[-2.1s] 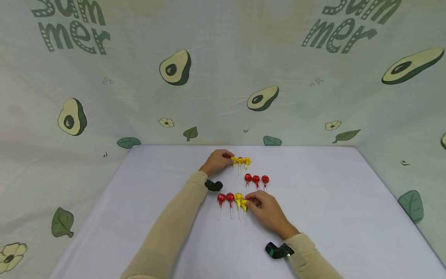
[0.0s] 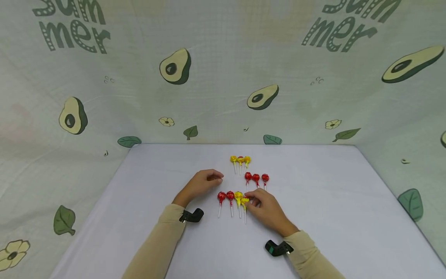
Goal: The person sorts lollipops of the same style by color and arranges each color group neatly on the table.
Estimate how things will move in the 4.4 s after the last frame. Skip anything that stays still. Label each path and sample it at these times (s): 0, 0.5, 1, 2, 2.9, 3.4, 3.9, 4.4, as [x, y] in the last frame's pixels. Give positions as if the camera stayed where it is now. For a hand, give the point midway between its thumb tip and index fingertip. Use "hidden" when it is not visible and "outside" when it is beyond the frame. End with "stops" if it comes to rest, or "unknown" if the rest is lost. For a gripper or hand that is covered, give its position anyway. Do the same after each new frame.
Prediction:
yellow lollipop: [245, 202] [245, 202] [245, 202] [246, 203] [250, 199] [254, 194] [257, 191] [261, 182]
left hand: [223, 181] [222, 192] [222, 196] stops
right hand: [247, 203] [247, 204] [247, 204] [247, 205] [251, 199] [256, 194] [259, 190] [262, 181]

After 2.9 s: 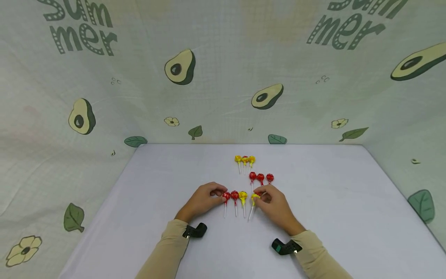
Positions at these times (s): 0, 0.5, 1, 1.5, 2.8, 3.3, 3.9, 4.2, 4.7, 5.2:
yellow lollipop: [254, 198] [259, 193] [261, 191] [265, 182] [267, 159] [266, 158] [263, 159] [262, 160] [259, 161] [258, 162]
right hand: [256, 199] [260, 194] [263, 190] [266, 181] [270, 156] [270, 154] [266, 157] [266, 157] [263, 159] [262, 159]

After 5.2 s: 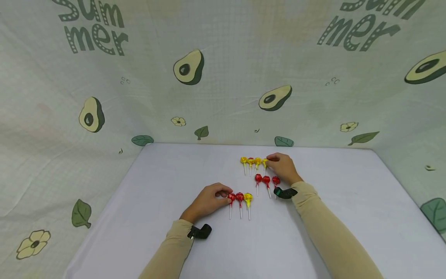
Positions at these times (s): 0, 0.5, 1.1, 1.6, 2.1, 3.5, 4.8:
red lollipop: [231, 198] [231, 198] [231, 198] [231, 198] [231, 198] [230, 198] [231, 175]
left hand: [233, 199] [233, 199] [233, 199] [233, 198] [233, 198] [232, 198] [232, 174]
right hand: [269, 161] [271, 161] [278, 164] [272, 175] [256, 192] [249, 200] [250, 201]

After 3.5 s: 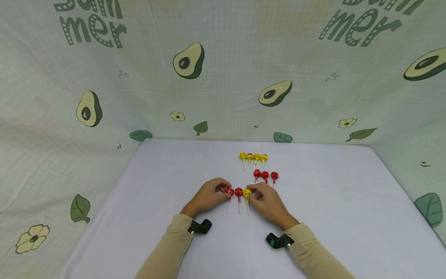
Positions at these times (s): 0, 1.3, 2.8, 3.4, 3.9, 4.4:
red lollipop: [230, 194] [231, 171] [247, 170] [251, 173] stops
left hand: [232, 193] [232, 170] [250, 168] stops

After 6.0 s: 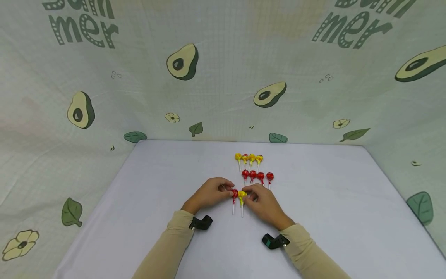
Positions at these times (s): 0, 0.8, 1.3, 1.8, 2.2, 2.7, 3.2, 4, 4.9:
yellow lollipop: [242, 196] [242, 196] [244, 196] [247, 190] [256, 183] [262, 178] [267, 173] [273, 164] [272, 158]
right hand: [245, 197] [243, 197] [245, 198] [249, 191] [257, 183] [265, 178] [270, 172] [276, 162] [276, 155]

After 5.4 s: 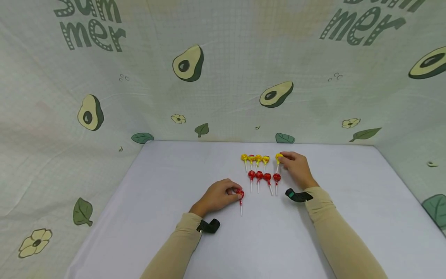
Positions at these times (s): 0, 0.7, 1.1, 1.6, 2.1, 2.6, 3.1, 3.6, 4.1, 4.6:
right hand: [282, 156] [279, 157] [278, 159] [277, 160] [276, 160] [278, 160] [283, 158] [288, 159] [292, 168] [292, 171]

